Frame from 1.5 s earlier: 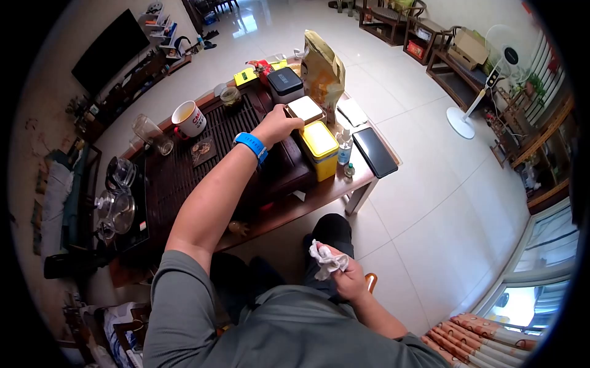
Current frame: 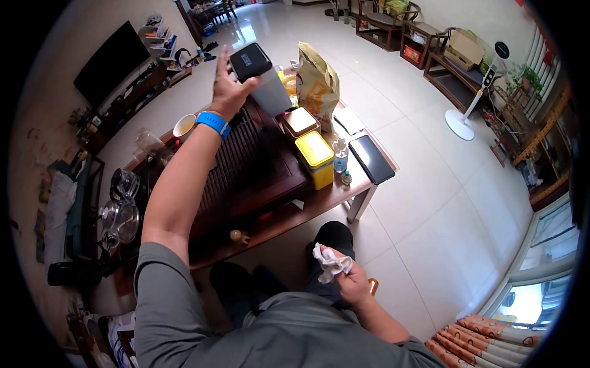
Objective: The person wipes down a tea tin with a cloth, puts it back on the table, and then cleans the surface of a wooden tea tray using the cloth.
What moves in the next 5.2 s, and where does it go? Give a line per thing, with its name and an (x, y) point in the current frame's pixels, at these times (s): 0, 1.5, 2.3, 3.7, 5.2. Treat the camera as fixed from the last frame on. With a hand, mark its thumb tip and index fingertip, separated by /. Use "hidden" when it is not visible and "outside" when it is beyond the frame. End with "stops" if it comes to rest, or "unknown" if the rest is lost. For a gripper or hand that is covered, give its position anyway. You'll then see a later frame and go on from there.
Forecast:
pale tea tin with black lid: (262, 80) (222, 290) (237, 301) (255, 300) (205, 271)
white cloth: (332, 263) (279, 283) (275, 268) (280, 281) (280, 267)
left hand: (260, 77)/(227, 46) (246, 318)/(199, 258) (223, 318)/(227, 251) (250, 312)/(232, 267) (167, 270)/(188, 239)
right hand: (331, 268)/(324, 250) (277, 293)/(265, 269) (271, 277)/(265, 265) (278, 287)/(273, 278) (280, 275)/(274, 258)

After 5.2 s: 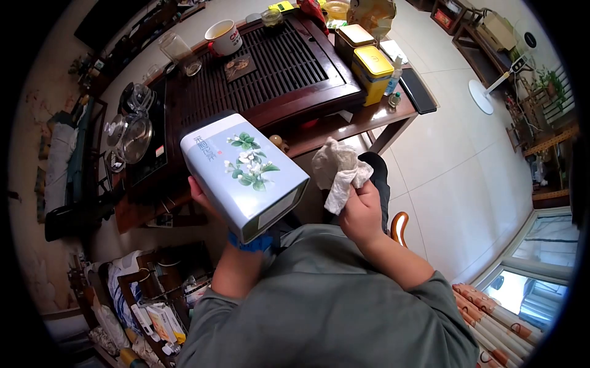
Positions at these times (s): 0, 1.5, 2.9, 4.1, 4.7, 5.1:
pale tea tin with black lid: (243, 177) (308, 202) (314, 173) (343, 165) outside (335, 4)
white cloth: (339, 172) (338, 172) (363, 178) (371, 158) (374, 154) (379, 152)
left hand: (190, 179)/(220, 140) (319, 215)/(287, 172) (326, 209)/(280, 160) (355, 198)/(356, 103) outside (343, 4)/outside
right hand: (340, 181)/(333, 162) (343, 192)/(343, 158) (353, 175)/(340, 158) (364, 155)/(356, 143) (375, 154)/(366, 137) (382, 149)/(368, 135)

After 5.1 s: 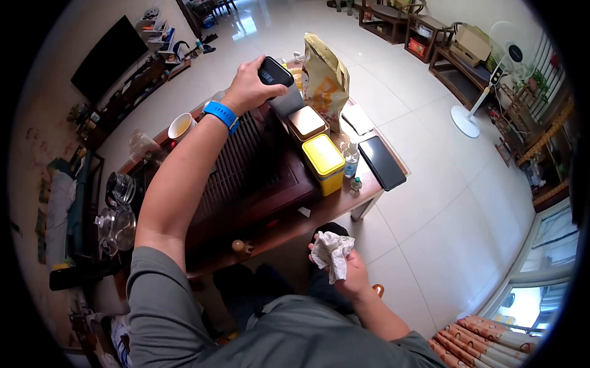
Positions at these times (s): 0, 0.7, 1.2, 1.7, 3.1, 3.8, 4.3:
pale tea tin with black lid: (281, 87) (290, 96) stops
white cloth: (332, 253) (334, 253) (361, 268) (380, 276) (260, 202) (247, 206) (255, 198)
left hand: (284, 90)/(261, 58) (299, 104)/(285, 77) (258, 330)/(269, 312) (232, 337)/(229, 336) (185, 243)/(178, 240) (181, 232)/(176, 233) (174, 226)/(172, 226)
right hand: (334, 252)/(323, 236) (334, 251)/(325, 235) (367, 255)/(358, 250) (382, 266)/(376, 269) (265, 215)/(260, 193) (255, 226)/(245, 202) (253, 219)/(248, 194)

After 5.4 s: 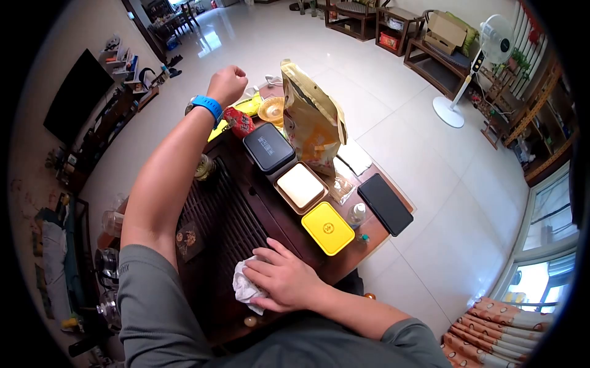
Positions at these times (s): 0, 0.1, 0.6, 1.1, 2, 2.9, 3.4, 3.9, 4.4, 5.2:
white cloth: (247, 282) (247, 282) (249, 280) (240, 280) (263, 242) (229, 177) (253, 231) (249, 270) (230, 222) (231, 234)
left hand: (243, 78)/(242, 77) (245, 74)/(243, 71) (211, 174)/(215, 169) (222, 334)/(220, 326) (196, 325)/(189, 323) (198, 325)/(189, 323) (197, 327)/(189, 326) stops
right hand: (256, 298)/(249, 271) (257, 296)/(249, 273) (257, 282)/(255, 276) (251, 286)/(240, 271) (263, 262)/(260, 237) (228, 192)/(224, 181) (261, 238)/(249, 234) (252, 301)/(246, 272) (225, 249)/(220, 217) (248, 244)/(226, 239)

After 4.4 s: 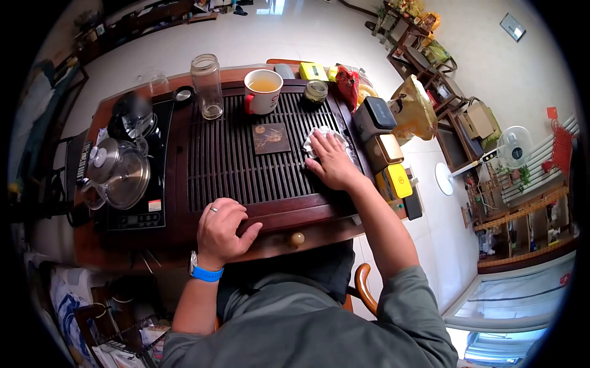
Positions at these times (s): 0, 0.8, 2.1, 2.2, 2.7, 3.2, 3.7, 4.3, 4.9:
white cloth: (325, 143) (328, 151) (280, 181) (256, 194) (264, 196) (209, 182) (214, 186) (218, 176) (228, 164)
left hand: (259, 224)/(245, 217) (258, 223)/(242, 222) (253, 223)/(241, 220) (248, 220)/(238, 212) (290, 231)/(269, 195) (232, 219)/(202, 177) (241, 218)/(217, 182) (232, 201)/(213, 168) (256, 192)/(235, 156)
right hand: (306, 161)/(312, 136) (337, 166)/(319, 153) (278, 194)/(270, 184) (258, 208)/(250, 196) (331, 181)/(331, 175) (328, 182)/(328, 177) stops

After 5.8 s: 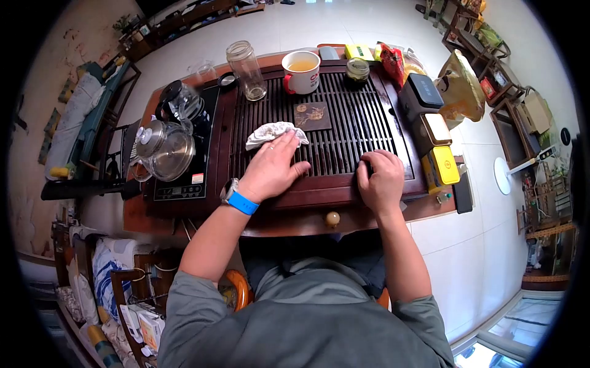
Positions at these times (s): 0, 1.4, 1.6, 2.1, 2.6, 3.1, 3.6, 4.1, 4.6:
white cloth: (275, 134) (256, 149) (256, 142) (276, 148) (262, 141) (222, 184) (224, 146) (229, 110) (229, 103)
left hand: (305, 165)/(295, 136) (228, 118)/(233, 111) (237, 116)/(242, 103) (282, 169)/(276, 143) (269, 154)/(256, 134) (248, 205)/(223, 176) (251, 160)/(226, 139) (252, 117)/(230, 101) (249, 108)/(234, 92)

